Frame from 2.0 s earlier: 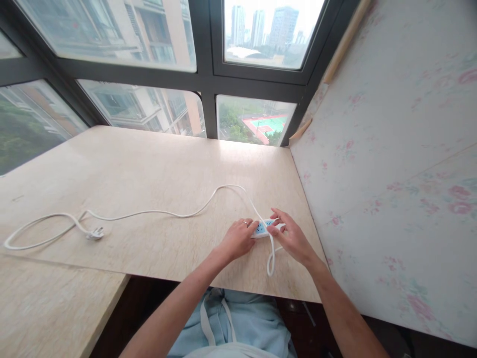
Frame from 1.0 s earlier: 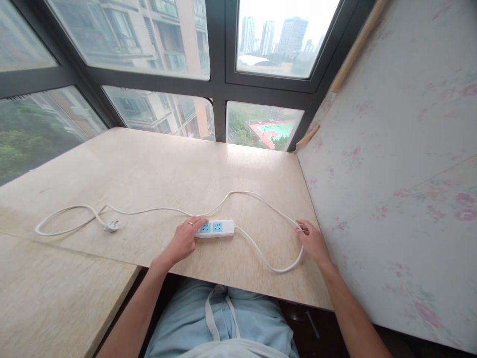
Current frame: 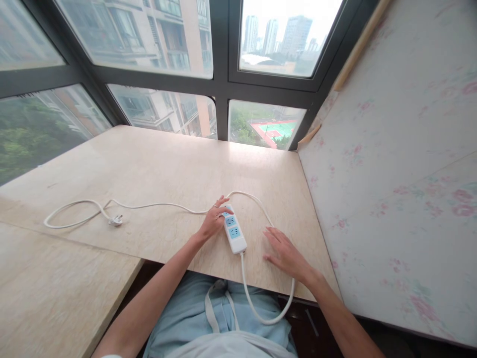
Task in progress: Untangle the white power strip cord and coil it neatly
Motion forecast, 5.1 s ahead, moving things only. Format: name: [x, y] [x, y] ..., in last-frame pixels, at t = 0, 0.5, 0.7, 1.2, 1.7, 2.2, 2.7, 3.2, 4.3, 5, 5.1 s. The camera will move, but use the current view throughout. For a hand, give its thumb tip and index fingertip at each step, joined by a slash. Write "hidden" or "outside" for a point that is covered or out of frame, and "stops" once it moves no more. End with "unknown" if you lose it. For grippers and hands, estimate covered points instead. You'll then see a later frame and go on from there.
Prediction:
white power strip with cord: [233, 229] [236, 222] [243, 225] [244, 221] [249, 224] [243, 234] [240, 234] [230, 233] [216, 229] [211, 233] [211, 232]
left hand: [224, 215]/[232, 215] [245, 233]/[234, 207] [241, 240]/[248, 210] [241, 229]/[265, 221] [250, 242]/[264, 246] [249, 257]/[262, 262] [248, 238]/[243, 216] [235, 246]/[249, 230] [218, 241]/[232, 239] [227, 239]/[222, 245] [227, 238]/[220, 245]
right hand: [265, 256]/[262, 233] [277, 214]/[274, 212] [275, 207]/[274, 203] [264, 204]/[263, 195] [258, 203]/[259, 196] [237, 198]/[232, 195] [232, 198]/[233, 198] [236, 204]/[226, 202] [248, 218]/[242, 208] [237, 217]/[236, 217] [237, 218]/[236, 216]

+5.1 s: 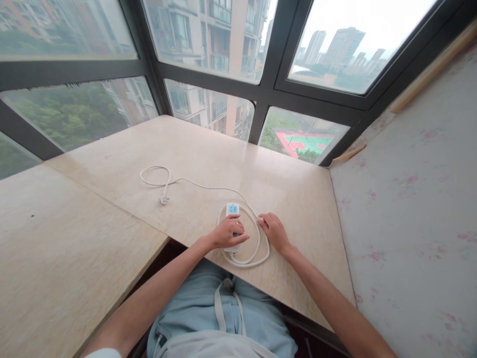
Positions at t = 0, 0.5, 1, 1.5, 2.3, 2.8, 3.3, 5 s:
white power strip with cord: [233, 228] [233, 225] [239, 224] [246, 220] [246, 218] [253, 219] [241, 222] [243, 225]
left hand: [249, 237]/[241, 243] [243, 228]/[242, 216] [241, 231]/[251, 213] [242, 227]/[260, 217] [258, 244]/[258, 242] [249, 246]/[254, 247] [221, 232]/[221, 236] [244, 235]/[248, 214]
right hand: [259, 221]/[258, 219] [264, 225]/[257, 215] [264, 208]/[260, 197] [278, 222]/[273, 207] [266, 207]/[261, 203] [241, 199]/[240, 194] [272, 218]/[271, 218] unknown

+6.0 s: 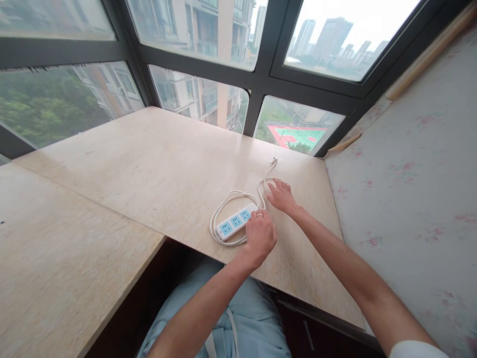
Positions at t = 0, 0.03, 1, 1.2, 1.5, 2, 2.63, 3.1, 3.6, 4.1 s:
white power strip with cord: [237, 222] [237, 222] [236, 211] [235, 209] [234, 210] [237, 207] [238, 206] [233, 205] [226, 205] [224, 207]
left hand: [273, 227]/[267, 215] [273, 228]/[268, 216] [249, 228]/[258, 221] [240, 230]/[252, 224] [231, 228]/[241, 230] [234, 220]/[235, 208] [263, 230]/[262, 226] [249, 237]/[253, 236] [223, 243]/[232, 247] [211, 247]/[219, 245]
right hand: [269, 195]/[267, 185] [269, 196]/[268, 186] [265, 214]/[257, 210] [261, 220]/[258, 218] [253, 231]/[256, 229] [249, 232]/[251, 231] [286, 243]/[283, 243] [330, 202]/[332, 203] [290, 195]/[293, 191] [248, 185]/[246, 177]

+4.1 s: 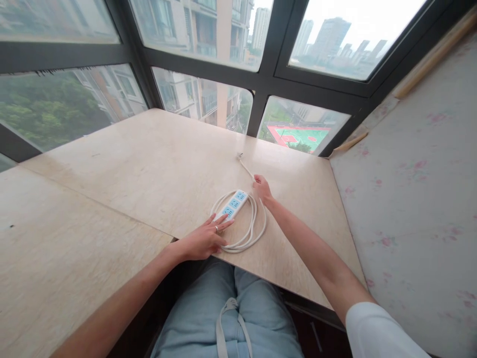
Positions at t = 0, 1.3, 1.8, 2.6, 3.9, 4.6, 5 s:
white power strip with cord: [232, 208] [235, 210] [237, 209] [257, 227] [251, 220] [271, 199] [275, 199]
left hand: [221, 248]/[229, 247] [265, 228]/[251, 219] [267, 224]/[262, 213] [251, 267]/[254, 270] [231, 212]/[228, 198] [229, 205]/[237, 195] [263, 216]/[269, 214]
right hand: [255, 185]/[252, 177] [263, 204]/[259, 198] [264, 205]/[260, 199] [267, 200]/[264, 197] [239, 217]/[251, 202] [272, 207]/[270, 195] [275, 205]/[273, 196]

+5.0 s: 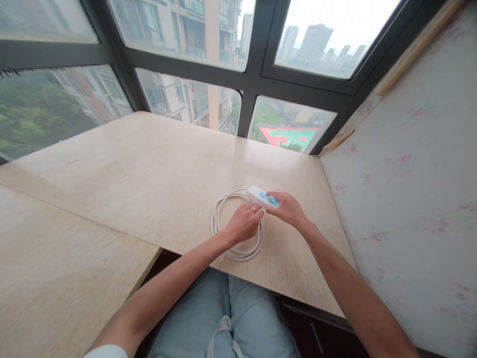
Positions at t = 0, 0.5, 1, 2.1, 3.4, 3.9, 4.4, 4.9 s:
white power strip with cord: [267, 200] [268, 196] [268, 196] [263, 207] [259, 211] stops
left hand: [255, 218]/[261, 216] [259, 227]/[263, 228] [260, 214]/[259, 213] [254, 210]/[253, 206] [219, 202]/[219, 197] [215, 200]/[217, 196] [225, 214]/[226, 202] [232, 265]/[231, 252]
right hand: [267, 206]/[265, 196] [270, 201]/[266, 190] [269, 200]/[268, 192] [262, 210]/[264, 202] [246, 238]/[258, 210] [256, 245]/[274, 224] [258, 243]/[276, 225] [252, 219]/[260, 202]

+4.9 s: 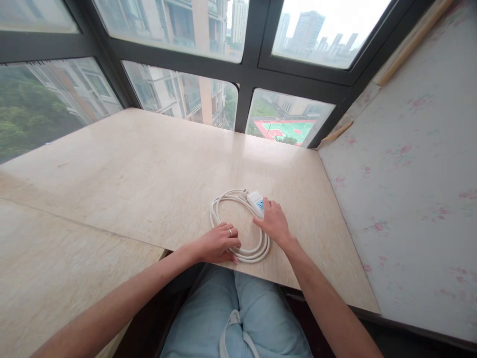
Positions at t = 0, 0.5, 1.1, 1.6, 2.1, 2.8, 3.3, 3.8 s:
white power strip with cord: [264, 211] [281, 210] [326, 210] [339, 195] [342, 194] [340, 199] stops
left hand: [240, 263]/[238, 249] [246, 239]/[246, 236] [281, 221]/[278, 213] [300, 203]/[294, 195] [300, 200]/[294, 190] [252, 206]/[255, 207] [247, 210]/[250, 209] [246, 209]/[249, 208]
right hand: [256, 216]/[262, 198] [272, 213]/[282, 202] [311, 210]/[323, 205] [325, 195]/[334, 189] [316, 196]/[317, 187] [289, 219]/[283, 223] [291, 221]/[287, 229] [291, 221]/[287, 229]

